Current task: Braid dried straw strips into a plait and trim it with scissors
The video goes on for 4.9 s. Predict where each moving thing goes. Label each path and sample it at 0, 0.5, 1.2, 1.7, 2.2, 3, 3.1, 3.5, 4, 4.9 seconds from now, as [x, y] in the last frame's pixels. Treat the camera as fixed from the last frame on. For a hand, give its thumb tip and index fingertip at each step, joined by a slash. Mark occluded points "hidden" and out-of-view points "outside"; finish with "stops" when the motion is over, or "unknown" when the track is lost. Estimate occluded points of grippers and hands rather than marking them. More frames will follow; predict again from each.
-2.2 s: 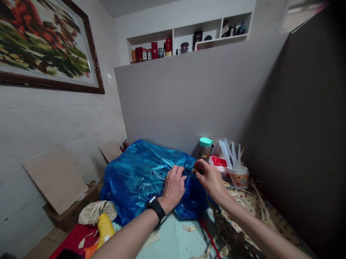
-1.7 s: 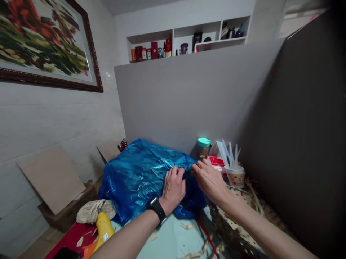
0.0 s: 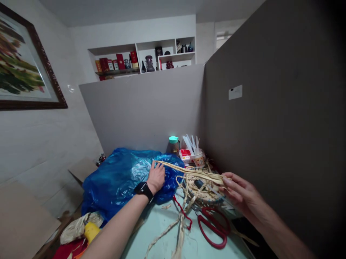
wide dried corn husk: [203, 175] [194, 184] [190, 195] [182, 216] [176, 212] [194, 204] [194, 205] [194, 206] [200, 212] [201, 213]
left hand: [173, 174]/[172, 168] [187, 174]/[188, 176] [195, 191]/[192, 205] [173, 180]/[175, 190] [158, 168]/[165, 179] [193, 192]/[191, 193] [194, 194]/[192, 192] [195, 202]/[196, 192] [196, 199]/[195, 200] [204, 209]/[200, 205]
right hand: [223, 178]/[222, 178] [213, 188]/[212, 193] [197, 202]/[198, 215] [184, 222]/[182, 242] unknown

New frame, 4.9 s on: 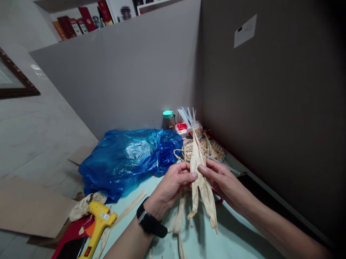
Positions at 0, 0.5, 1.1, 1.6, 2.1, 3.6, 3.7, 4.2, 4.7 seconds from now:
wide dried corn husk: [200, 179] [197, 171] [194, 179] [198, 179] [237, 153] [253, 174] stops
narrow corn husk strip: hidden hidden hidden hidden [172, 182] hidden [208, 217] [205, 213] [205, 209]
braided straw plait: [182, 201] [182, 201] [182, 201] [182, 201] [182, 201] [183, 189] [182, 187] [183, 180] [181, 178]
left hand: [204, 176]/[199, 173] [197, 172]/[194, 172] [194, 171]/[191, 170] [197, 169]/[192, 171] [180, 159]/[172, 163] [184, 199]/[185, 197] [184, 195]/[185, 195] [191, 189]/[190, 190] [190, 191]/[191, 189]
right hand: [197, 166]/[189, 162] [194, 170]/[187, 163] [192, 173]/[186, 167] [198, 170]/[191, 164] [235, 140]/[239, 155] unknown

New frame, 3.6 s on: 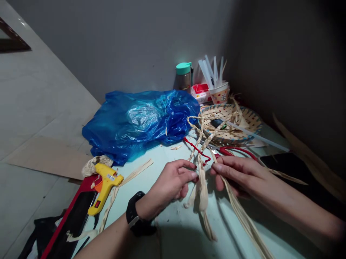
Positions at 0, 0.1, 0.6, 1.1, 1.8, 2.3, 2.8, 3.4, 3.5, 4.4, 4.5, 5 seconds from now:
narrow corn husk strip: hidden [232, 199] [228, 193] [225, 186] [242, 197] [239, 203] [229, 181] [219, 157] [221, 157] [220, 166] [219, 167] [218, 169]
braided straw plait: [199, 163] [199, 160] [202, 152] [197, 149] [198, 154] [196, 153] [194, 154] [198, 153] stops
left hand: [198, 173]/[198, 170] [198, 169]/[198, 168] [209, 164]/[206, 164] [206, 166]/[207, 163] [209, 170]/[209, 165] [208, 167]/[205, 169] [203, 171]/[208, 171] [205, 168]/[209, 170] [205, 167]/[208, 171] [201, 164]/[202, 170] [202, 166]/[202, 170] [203, 168]/[203, 172]

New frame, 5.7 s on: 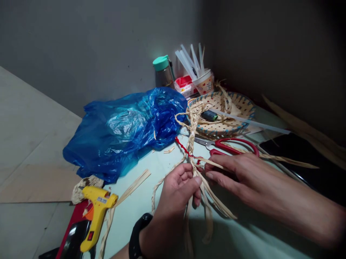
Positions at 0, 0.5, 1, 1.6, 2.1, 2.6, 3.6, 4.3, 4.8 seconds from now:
narrow corn husk strip: [217, 165] [216, 168] [214, 171] [248, 188] [239, 196] [230, 203] [236, 210] [242, 215] [247, 226]
braided straw plait: [191, 156] [189, 157] [188, 155] [185, 159] [185, 165] [185, 160] [187, 161] [186, 162] [184, 168]
left hand: [205, 175]/[201, 173] [202, 176]/[197, 175] [193, 166]/[196, 170] [195, 169]/[191, 175] [195, 172]/[190, 176] [192, 177]/[190, 177] [197, 183]/[189, 174] [191, 188]/[194, 195] [187, 191]/[188, 188]
right hand: [206, 172]/[211, 183] [203, 178]/[210, 187] [200, 181]/[207, 186] [190, 149]/[185, 142] [178, 153]/[178, 149] [185, 174]/[190, 181] [191, 176]/[193, 178] [192, 179]/[200, 190] [188, 185]/[190, 194]

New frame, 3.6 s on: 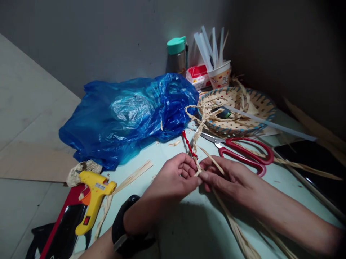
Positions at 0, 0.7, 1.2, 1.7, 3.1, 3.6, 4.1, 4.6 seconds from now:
narrow corn husk strip: [249, 213] [256, 219] [265, 232] [237, 198] [215, 207] [221, 245] [234, 237] [209, 207]
braided straw plait: [196, 157] [196, 157] [196, 163] [193, 163] [193, 164] stops
left hand: [205, 180]/[197, 170] [200, 185]/[203, 193] [197, 188]/[197, 185] [198, 180]/[199, 180] [203, 181]/[202, 185] [200, 180]/[201, 182] [198, 180]/[201, 180] [196, 179]/[203, 186]
right hand: [200, 172]/[200, 175] [201, 175]/[208, 187] [200, 182]/[199, 191] [204, 183]/[208, 198] [220, 201]/[204, 191] [197, 186]/[198, 192] [211, 184]/[202, 175] [204, 185]/[206, 192]

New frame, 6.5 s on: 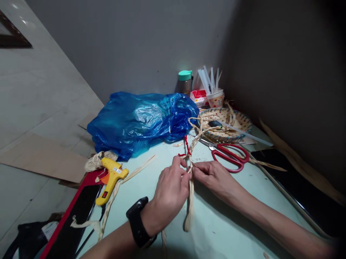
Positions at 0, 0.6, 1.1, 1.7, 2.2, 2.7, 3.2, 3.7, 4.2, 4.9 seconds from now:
narrow corn husk strip: hidden hidden hidden [210, 195] [210, 208] [209, 224] [200, 219] [207, 222] [193, 223] [175, 224]
left hand: [188, 171]/[189, 171] [206, 196]/[208, 205] [196, 166]/[188, 164] [195, 169]/[192, 174] [196, 170]/[198, 178] [198, 169]/[199, 171] [195, 175]/[194, 171] [195, 171]/[193, 177] [204, 190]/[210, 197] [199, 174]/[196, 171]
right hand: [192, 170]/[205, 180] [193, 167]/[189, 175] [194, 168]/[195, 182] [199, 170]/[202, 177] [201, 188]/[193, 186] [197, 168]/[196, 177] [193, 169]/[201, 184] [197, 170]/[201, 188] [196, 173]/[201, 185] [200, 177]/[199, 184]

